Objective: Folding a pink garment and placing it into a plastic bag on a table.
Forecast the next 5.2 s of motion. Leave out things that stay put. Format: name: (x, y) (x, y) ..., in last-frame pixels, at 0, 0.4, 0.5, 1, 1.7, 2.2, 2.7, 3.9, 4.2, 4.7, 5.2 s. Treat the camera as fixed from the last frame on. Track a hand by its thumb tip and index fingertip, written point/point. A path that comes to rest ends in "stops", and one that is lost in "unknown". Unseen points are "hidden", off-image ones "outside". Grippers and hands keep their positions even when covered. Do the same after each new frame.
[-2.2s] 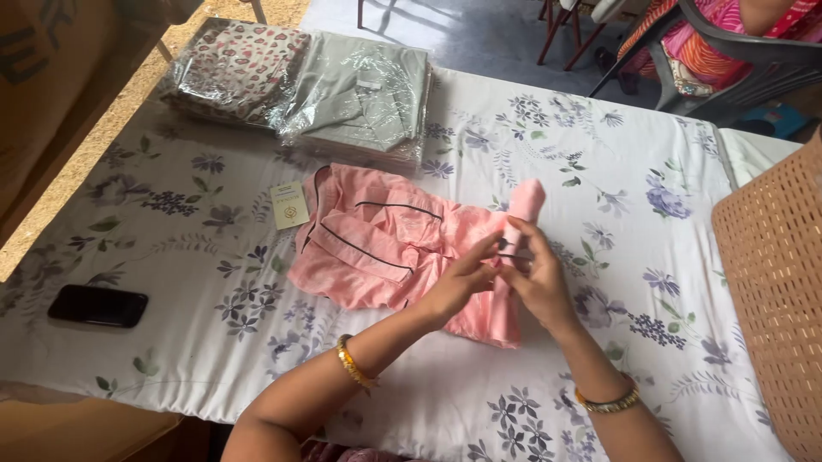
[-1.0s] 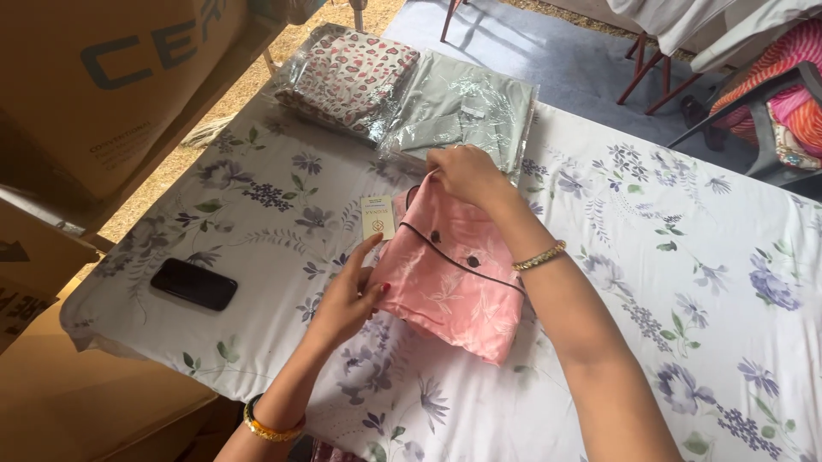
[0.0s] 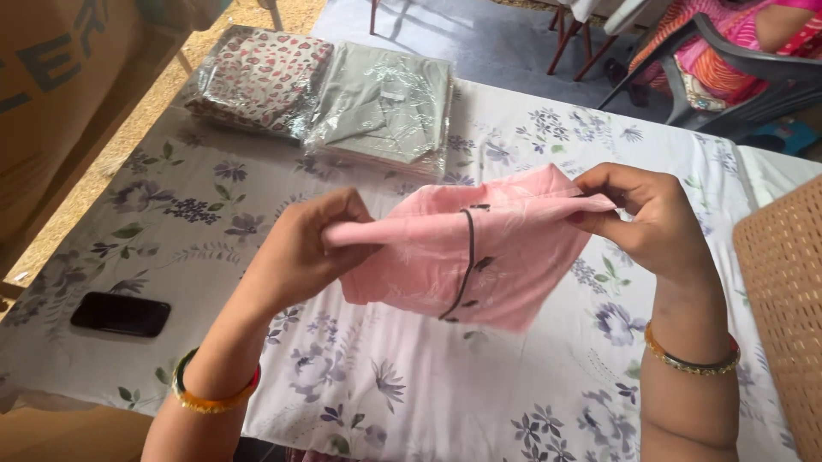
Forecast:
pink garment with black piping: (469, 254) (563, 201) (561, 216) (495, 282) (492, 282) (498, 280) (489, 283) (503, 284) (506, 287) (505, 292) (508, 295)
left hand: (373, 242)/(365, 230) (474, 190)/(477, 174) (467, 219)/(474, 206) (433, 230)/(440, 227) (465, 200)/(461, 187) (456, 187)/(454, 175) (376, 166)/(365, 152) (246, 118)/(247, 126) (248, 96)/(256, 115) (231, 113)/(224, 127) (230, 113)/(221, 126)
right hand: (562, 216)/(564, 191) (642, 215)/(650, 200) (649, 248)/(658, 236) (584, 270)/(580, 262) (562, 229)/(570, 215) (580, 225)/(597, 212) (562, 232)/(567, 222) (571, 234)/(571, 224) (572, 238)/(572, 227) stops

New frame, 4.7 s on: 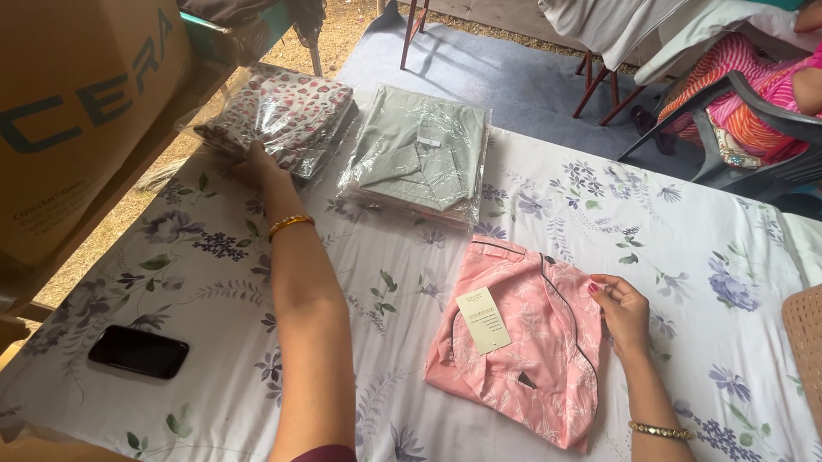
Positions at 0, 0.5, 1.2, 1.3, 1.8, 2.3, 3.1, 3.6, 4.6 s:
left hand: (258, 142)/(250, 154) (257, 141)/(247, 153) (319, 136)/(317, 129) (359, 136)/(351, 134) (382, 140)/(360, 147) (421, 170)/(409, 131) (471, 245)/(476, 239) (489, 239)/(485, 218) (461, 338)/(476, 300)
right hand: (592, 288)/(592, 278) (593, 289)/(594, 277) (591, 287)/(590, 276) (590, 287)/(590, 276) (588, 287)/(587, 278) (589, 286)/(589, 278) (604, 285)/(603, 276) (598, 288)/(600, 277) (577, 383)/(579, 336)

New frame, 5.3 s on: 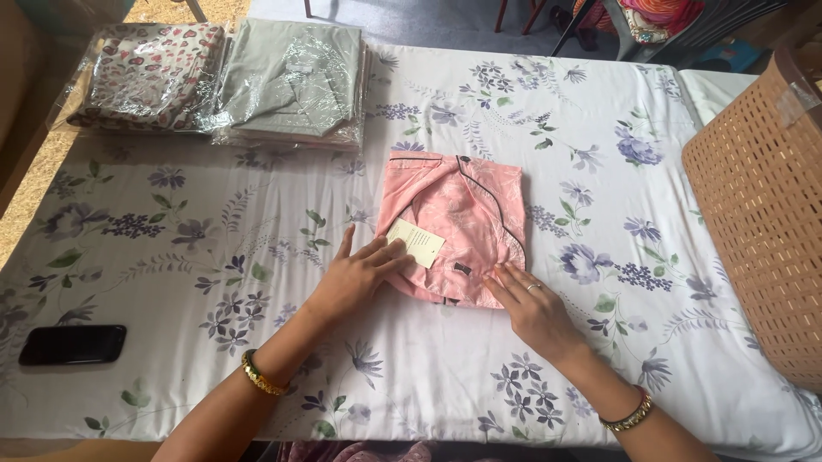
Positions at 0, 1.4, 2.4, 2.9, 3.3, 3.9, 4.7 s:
pink garment with black piping: (453, 228) (457, 257) (460, 258) (457, 261) (456, 260) (454, 257) (452, 254)
left hand: (378, 280)/(409, 255) (421, 240)/(418, 236) (430, 232)/(438, 220) (427, 235)/(436, 222) (439, 249)/(442, 224) (421, 279)/(438, 241) (415, 279)/(432, 262)
right hand: (513, 297)/(491, 276) (472, 251)/(462, 241) (465, 235)/(460, 221) (473, 200)/(461, 187) (484, 227)/(473, 198) (486, 304)/(477, 262) (495, 256)/(502, 218)

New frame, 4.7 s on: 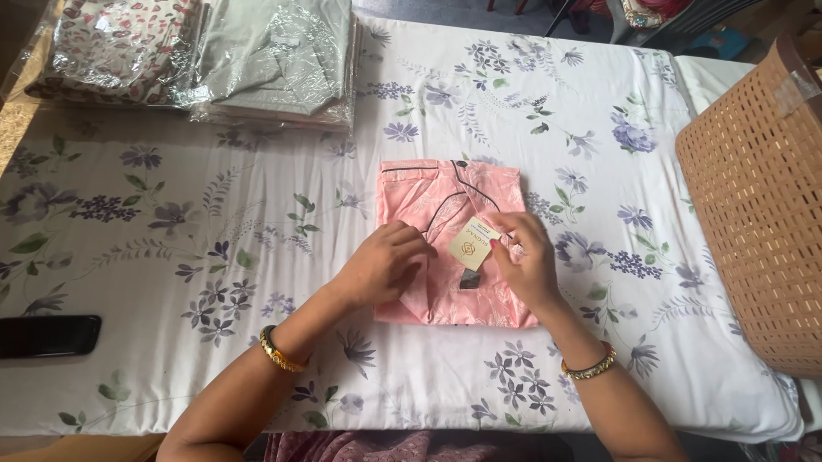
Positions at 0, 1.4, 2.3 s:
pink garment with black piping: (453, 243) (448, 250) (468, 214)
left hand: (415, 268)/(433, 250) outside outside
right hand: (497, 244)/(505, 206) (495, 245)/(485, 239) (527, 217)/(526, 212)

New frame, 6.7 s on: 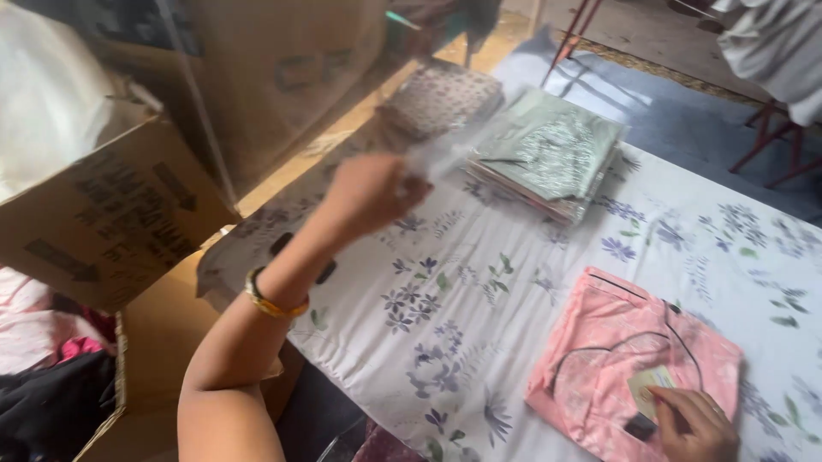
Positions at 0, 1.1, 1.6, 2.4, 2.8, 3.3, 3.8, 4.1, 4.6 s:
pink garment with black piping: hidden (649, 358) (638, 342) (646, 368) (628, 373) (634, 366) stops
clear plastic bag: (334, 109) (424, 233) (429, 251) (399, 250) (457, 281) (472, 267) (459, 278) (456, 288) (399, 259)
left hand: (416, 172)/(408, 172) (490, 277)/(451, 229) (107, 65)/(100, 62) (500, 245)/(482, 216) (573, 291)/(592, 266) (537, 282)/(572, 247) (523, 293)/(537, 242) (488, 263)/(504, 223) (345, 193)/(353, 150)

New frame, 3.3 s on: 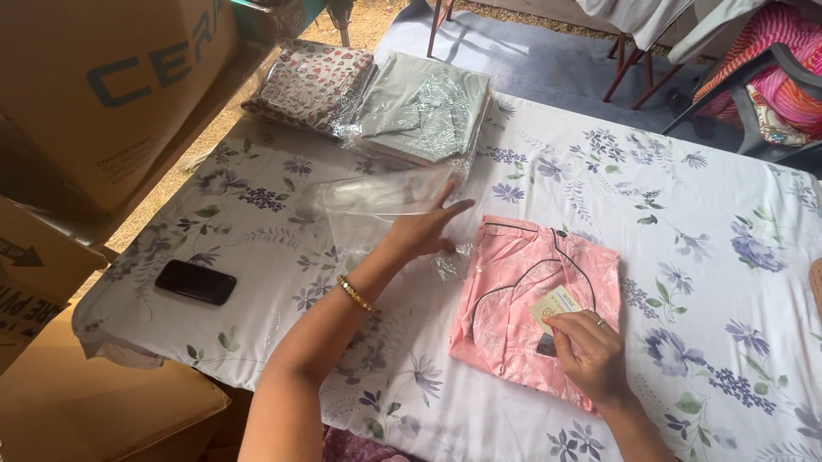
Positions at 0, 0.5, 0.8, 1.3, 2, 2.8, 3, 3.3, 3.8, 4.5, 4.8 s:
clear plastic bag: (385, 250) (377, 263) (372, 276) (310, 261) (295, 257) (294, 261) (277, 256) (280, 233) (273, 219) stops
left hand: (448, 248)/(472, 207) (439, 262)/(442, 209) (394, 243)/(402, 200) (233, 206)/(226, 158) (251, 221)/(224, 187) (277, 223)/(253, 199) (366, 304)/(377, 250) (404, 336)/(437, 278) (486, 293)/(481, 240) (495, 318)/(478, 278) (512, 309)/(507, 272)
right hand: (557, 328)/(548, 319) (443, 323)/(429, 297) (419, 360)/(405, 315) (417, 362)/(394, 335) (422, 361)/(396, 335) (421, 364)/(396, 337) (429, 363)/(407, 334) (561, 331)/(568, 295) (600, 338)/(630, 298) (603, 319)/(612, 292) (601, 304)/(610, 265)

